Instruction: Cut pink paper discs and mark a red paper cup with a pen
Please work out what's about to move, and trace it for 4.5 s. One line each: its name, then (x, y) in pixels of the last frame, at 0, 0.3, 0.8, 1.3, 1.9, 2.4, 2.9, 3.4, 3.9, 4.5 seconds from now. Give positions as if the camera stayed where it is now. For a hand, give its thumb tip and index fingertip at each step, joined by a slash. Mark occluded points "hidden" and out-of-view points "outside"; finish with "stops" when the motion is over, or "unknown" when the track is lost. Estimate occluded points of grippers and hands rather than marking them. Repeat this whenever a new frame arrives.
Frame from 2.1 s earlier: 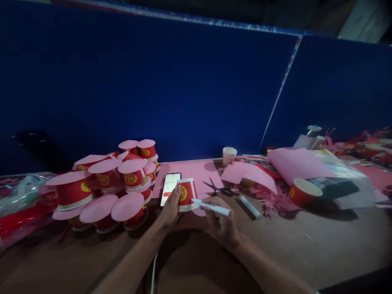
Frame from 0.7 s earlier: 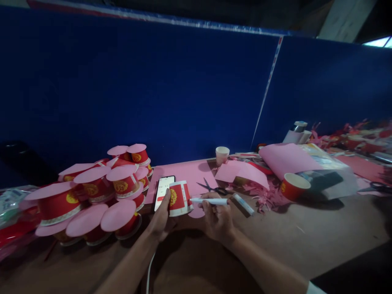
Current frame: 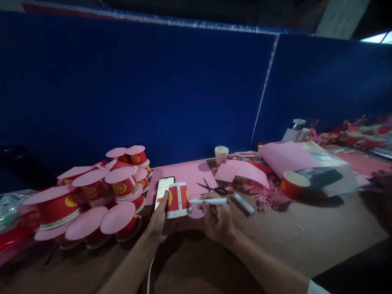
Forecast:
white marker pen: (208, 202) (208, 201) (207, 202) (211, 195) (207, 204) (205, 208) (204, 213) (203, 211) (206, 207) (206, 207)
left hand: (170, 192)/(184, 192) (171, 193)/(185, 193) (170, 192)/(184, 193) (166, 191)/(184, 191) (168, 191)/(178, 187) (167, 190)/(174, 186) (168, 189)/(178, 188) stops
right hand: (203, 202)/(199, 205) (204, 202)/(200, 206) (205, 201)/(202, 206) (212, 192)/(207, 202) (204, 203)/(201, 202) (201, 209)/(198, 204) (198, 213)/(193, 206) (197, 212)/(192, 208) (200, 207)/(195, 204) (201, 206)/(195, 207)

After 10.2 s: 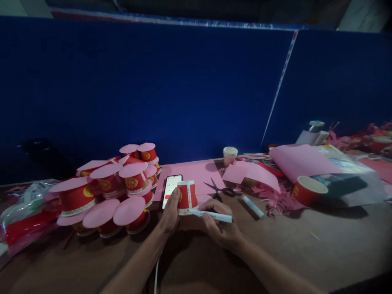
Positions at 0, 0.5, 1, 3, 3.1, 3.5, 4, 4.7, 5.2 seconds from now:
red paper cup with white trim and gold emblem: (187, 198) (185, 197) (184, 196) hidden (184, 197) (184, 196) (179, 191) (149, 180) (171, 188)
white marker pen: (211, 216) (213, 211) (214, 206) (217, 202) (217, 202) (218, 200) (220, 196) (213, 202) (213, 201)
right hand: (206, 215)/(201, 213) (206, 209)/(204, 211) (210, 205)/(207, 205) (214, 200)/(212, 205) (214, 200)/(212, 205) (216, 197)/(213, 204) (218, 194)/(214, 193) (208, 204)/(205, 200) (209, 202)/(206, 203)

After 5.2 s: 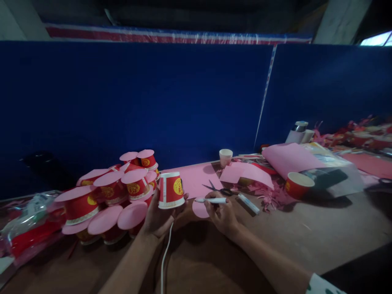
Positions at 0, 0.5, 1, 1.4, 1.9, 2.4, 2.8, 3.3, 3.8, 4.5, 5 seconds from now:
red paper cup with white trim and gold emblem: (171, 190) (183, 186) (180, 191) (184, 192) (186, 194) (186, 193) (182, 190) stops
white marker pen: (211, 200) (216, 176) (215, 181) (214, 184) (213, 188) (212, 190) (213, 186) (280, 169) (311, 169) (308, 160) (272, 167)
left hand: (159, 189)/(175, 182) (178, 191)/(183, 181) (167, 192)/(179, 185) (174, 193)/(184, 186) (176, 194)/(184, 188) (175, 195)/(181, 189) (172, 193)/(178, 186) (176, 192)/(178, 187) (173, 187)/(175, 181) (176, 191)/(177, 183) (176, 192)/(178, 184)
right hand: (207, 201)/(205, 202) (211, 176)/(208, 174) unknown

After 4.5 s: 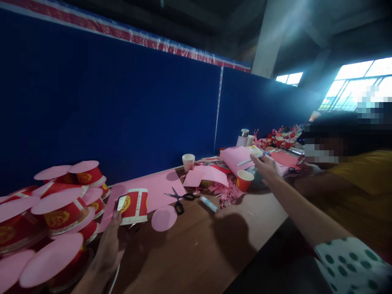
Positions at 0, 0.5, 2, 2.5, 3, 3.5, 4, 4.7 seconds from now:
white marker pen: (248, 160) (224, 169) (255, 162) (248, 161) (240, 161) (197, 171) (176, 187) (175, 191)
right hand: (251, 155)/(253, 162) (227, 163)/(229, 169) (251, 163)/(251, 165) (244, 174)/(247, 177) (247, 153)/(247, 161) (204, 174)/(204, 174) (176, 194)/(174, 191) (175, 196)/(176, 193)

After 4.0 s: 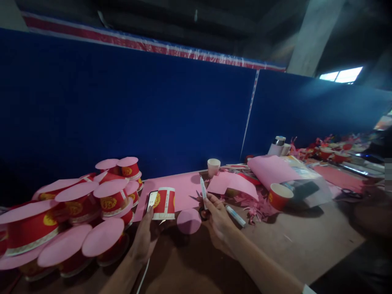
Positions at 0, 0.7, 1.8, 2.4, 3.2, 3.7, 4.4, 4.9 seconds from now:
white marker pen: (203, 192) (202, 195) (197, 223) (196, 227) (194, 224) (200, 210) (193, 220) (193, 222)
right hand: (203, 199)/(201, 196) (202, 201)/(203, 198) (197, 233)/(198, 228) (196, 238)/(196, 233) (192, 234)/(192, 231) (198, 213)/(198, 214) (190, 226)/(184, 228) (190, 228)/(187, 233)

